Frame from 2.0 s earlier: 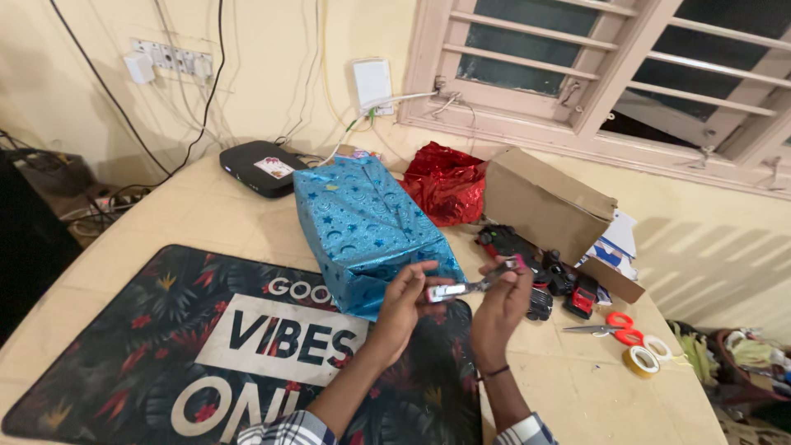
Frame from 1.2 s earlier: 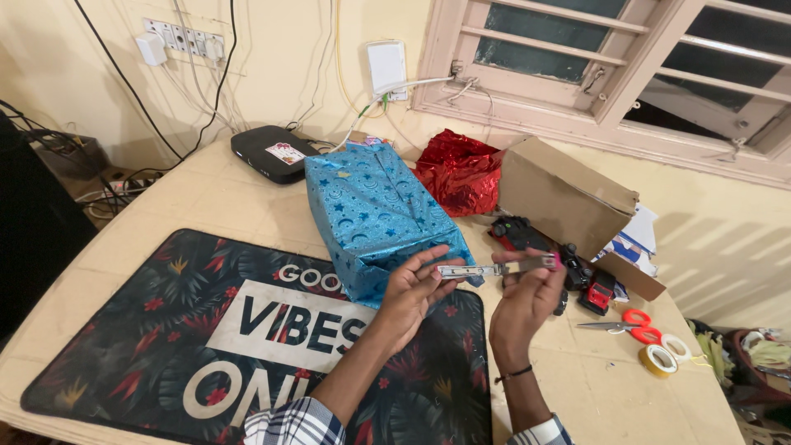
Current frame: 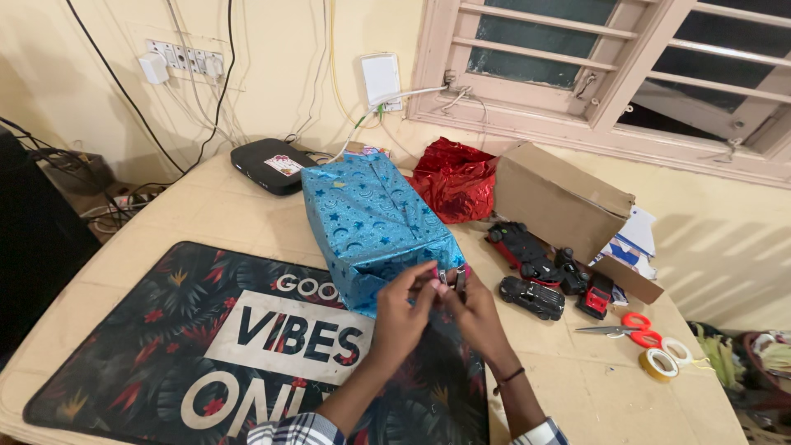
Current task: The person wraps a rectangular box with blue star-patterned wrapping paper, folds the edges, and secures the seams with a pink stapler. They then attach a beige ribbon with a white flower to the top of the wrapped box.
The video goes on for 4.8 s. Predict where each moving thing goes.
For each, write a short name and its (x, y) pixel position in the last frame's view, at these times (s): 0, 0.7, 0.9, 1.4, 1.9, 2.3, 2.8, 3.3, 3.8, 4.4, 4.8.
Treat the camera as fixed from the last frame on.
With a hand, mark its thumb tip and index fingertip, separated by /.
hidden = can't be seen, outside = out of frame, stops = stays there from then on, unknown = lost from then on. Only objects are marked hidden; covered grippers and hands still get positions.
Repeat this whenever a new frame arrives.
box wrapped in blue star-patterned paper: (374, 226) (374, 226) (374, 226) (374, 226) (377, 228) (379, 227) (372, 228) (365, 236) (359, 233) (386, 238) (384, 235)
pink and silver stapler: (450, 277) (443, 273) (441, 272) (472, 288) (536, 277) (482, 273) (461, 279) (473, 271) (454, 285) stops
left hand: (437, 282)/(436, 262) (429, 271)/(419, 268) (427, 272)/(417, 266) (434, 278)/(425, 265) (456, 289)/(447, 263) (461, 281)/(441, 244) (435, 266)/(429, 264) (410, 276)/(408, 270) (394, 282)/(396, 276) (402, 295)/(412, 287) (408, 295)/(401, 292)
right hand: (440, 289)/(445, 285) (440, 282)/(444, 273) (437, 275)/(439, 267) (466, 277)/(466, 261) (535, 260)/(539, 262) (472, 266)/(479, 265) (452, 274)/(456, 269) (447, 275)/(465, 271) (430, 284)/(429, 270) stops

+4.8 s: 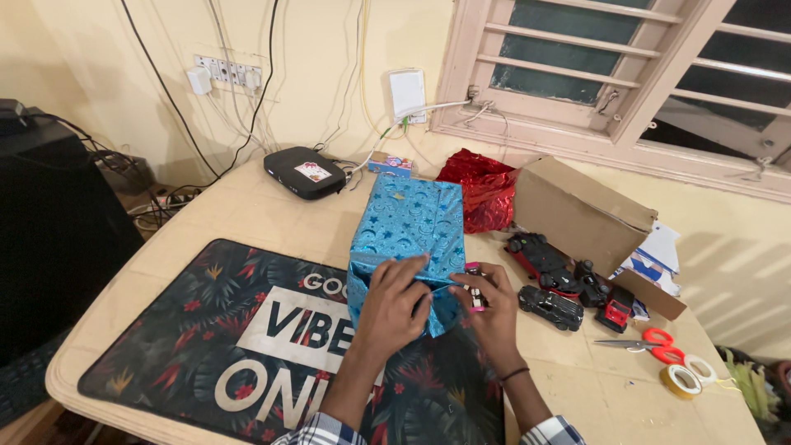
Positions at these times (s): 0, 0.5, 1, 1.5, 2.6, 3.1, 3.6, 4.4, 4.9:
pink and silver stapler: (475, 292) (478, 293) (477, 290) (475, 291) (504, 296) (509, 317) (486, 292) (456, 286) (454, 286)
left hand: (430, 296)/(423, 292) (429, 290)/(414, 277) (445, 289)/(452, 270) (441, 285)/(448, 273) (439, 282)/(443, 276) (441, 285)/(443, 278) stops
right hand: (451, 291)/(454, 276) (455, 289)/(458, 277) (457, 287)/(461, 274) (453, 287)/(457, 275) (474, 288)/(490, 277) (488, 332)/(499, 307) (479, 326)/(477, 288) (459, 309)/(453, 270) (457, 305)/(455, 273)

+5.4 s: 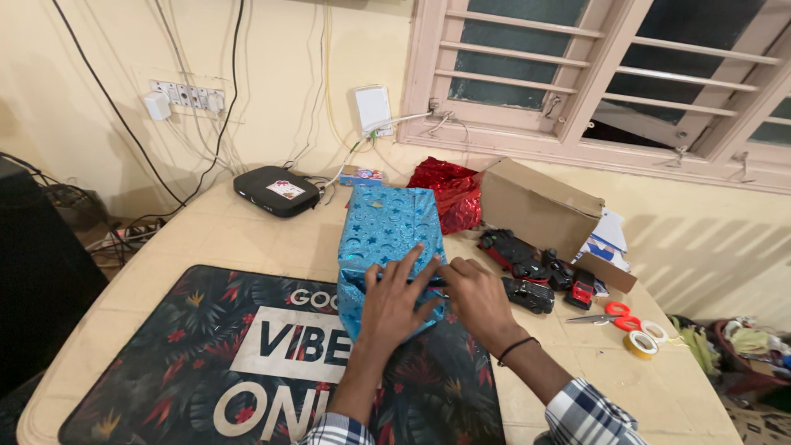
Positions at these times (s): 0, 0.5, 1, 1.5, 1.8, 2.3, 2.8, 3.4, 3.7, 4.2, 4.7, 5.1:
pink and silver stapler: (438, 283) (437, 279) (446, 283) (447, 282) (449, 286) (487, 291) (479, 295) (474, 297) (504, 304) (496, 324) (495, 332) (484, 332)
left hand: (439, 300)/(435, 259) (430, 288)/(434, 266) (431, 300)/(433, 261) (426, 281)/(429, 271) (424, 280)/(429, 270) (430, 283)/(431, 264) (467, 304)/(464, 283) (473, 309)/(462, 306) (488, 329)/(468, 328) (482, 336)/(474, 313) (474, 324)/(474, 307) (471, 318)/(470, 294)
right hand: (446, 291)/(440, 272) (443, 288)/(441, 274) (451, 299)/(453, 260) (447, 300)/(453, 261) (445, 300)/(458, 260) (496, 298)/(477, 287) (481, 305)/(473, 294) (477, 306)/(468, 306) (513, 290)/(499, 290) (504, 289)/(487, 294) (500, 295)/(486, 304) (489, 299)/(472, 293)

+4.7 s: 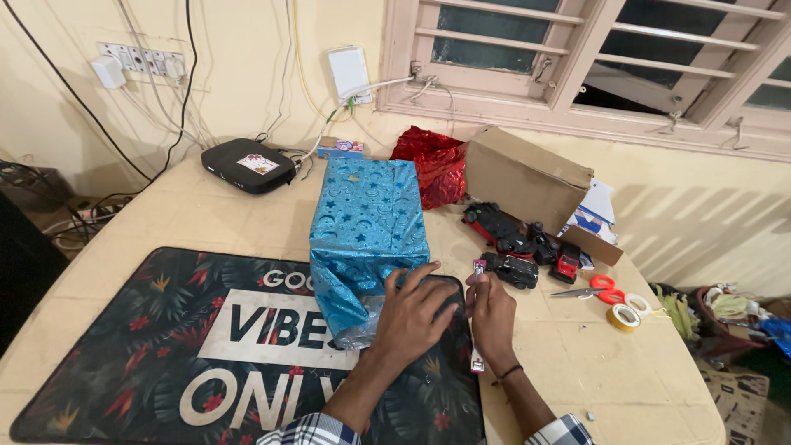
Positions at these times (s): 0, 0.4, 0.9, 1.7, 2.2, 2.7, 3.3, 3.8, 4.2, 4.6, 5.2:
box wrapped in blue star-patterned paper: (367, 231) (367, 231) (367, 231) (367, 231) (367, 231) (360, 228) (358, 231) (360, 230) (358, 228) (364, 230) (385, 238)
pink and silver stapler: (477, 314) (466, 315) (496, 284) (476, 279) (447, 279) (418, 258) (409, 258) (409, 261) (415, 260) (492, 268) (468, 297)
left hand: (454, 308)/(454, 289) (451, 302)/(450, 276) (473, 327)/(453, 279) (433, 284)/(417, 259) (394, 259)/(401, 250) (392, 264)/(400, 252) (401, 271)/(396, 245) (401, 272)/(407, 248) (409, 274)/(409, 239) (411, 266)/(404, 248) (429, 262)/(428, 253)
right hand: (483, 275)/(469, 285) (471, 280)/(454, 273) (507, 268)/(503, 264) (475, 286)/(464, 285) (447, 296)/(452, 282) (423, 278)/(420, 243) (424, 278)/(416, 257) (431, 277)/(419, 254) (425, 275)/(422, 246) (493, 275)/(488, 261) (452, 304)/(453, 293)

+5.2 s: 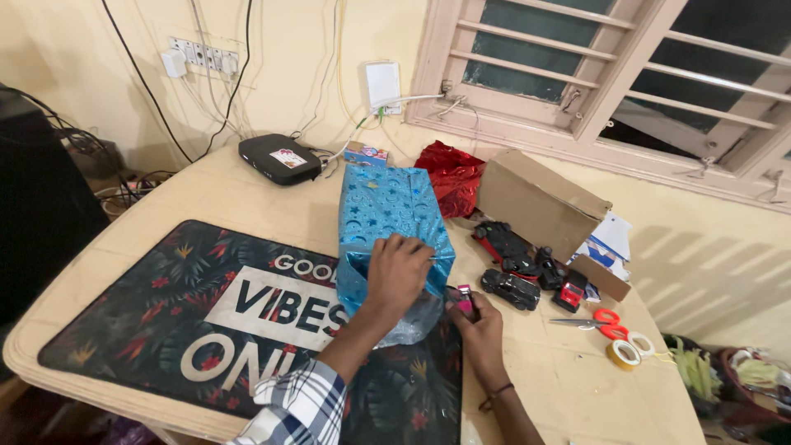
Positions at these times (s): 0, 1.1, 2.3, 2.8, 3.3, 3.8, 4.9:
pink and silver stapler: (466, 303) (443, 311) (391, 269) (394, 283) (378, 321) (380, 314) (377, 305)
left hand: (432, 262)/(432, 254) (350, 321)/(369, 304) (358, 262)/(360, 234) (368, 257)/(371, 238) (372, 258)/(374, 240) (379, 276)/(365, 228) (379, 271)/(364, 232)
right hand: (449, 307)/(452, 297) (448, 321)/(439, 297) (385, 271)/(396, 262) (393, 287)/(396, 274) (380, 328)/(371, 311) (384, 321)/(382, 302) (384, 314)/(383, 292)

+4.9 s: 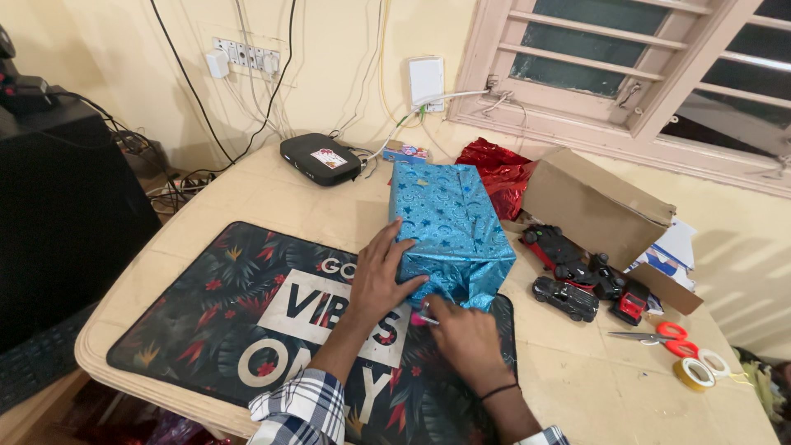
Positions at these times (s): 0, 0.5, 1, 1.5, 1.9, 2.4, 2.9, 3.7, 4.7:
pink and silver stapler: (424, 318) (441, 292) (454, 280) (449, 289) (456, 284) (454, 284) (448, 276) (477, 269) (457, 263)
left hand: (426, 282)/(411, 241) (427, 297)/(422, 246) (426, 288)/(423, 249) (427, 286)/(423, 249) (430, 284)/(424, 250) (431, 272)/(420, 252) (436, 276)/(424, 254) (434, 270)/(423, 246) (434, 273)/(422, 257)
right hand: (431, 327)/(430, 304) (451, 297)/(448, 275) (464, 282)/(462, 267) (456, 293)/(455, 274) (455, 285)/(461, 269) (455, 288)/(459, 270) (450, 279)/(457, 265) (469, 279)/(488, 249) (465, 278)/(459, 261)

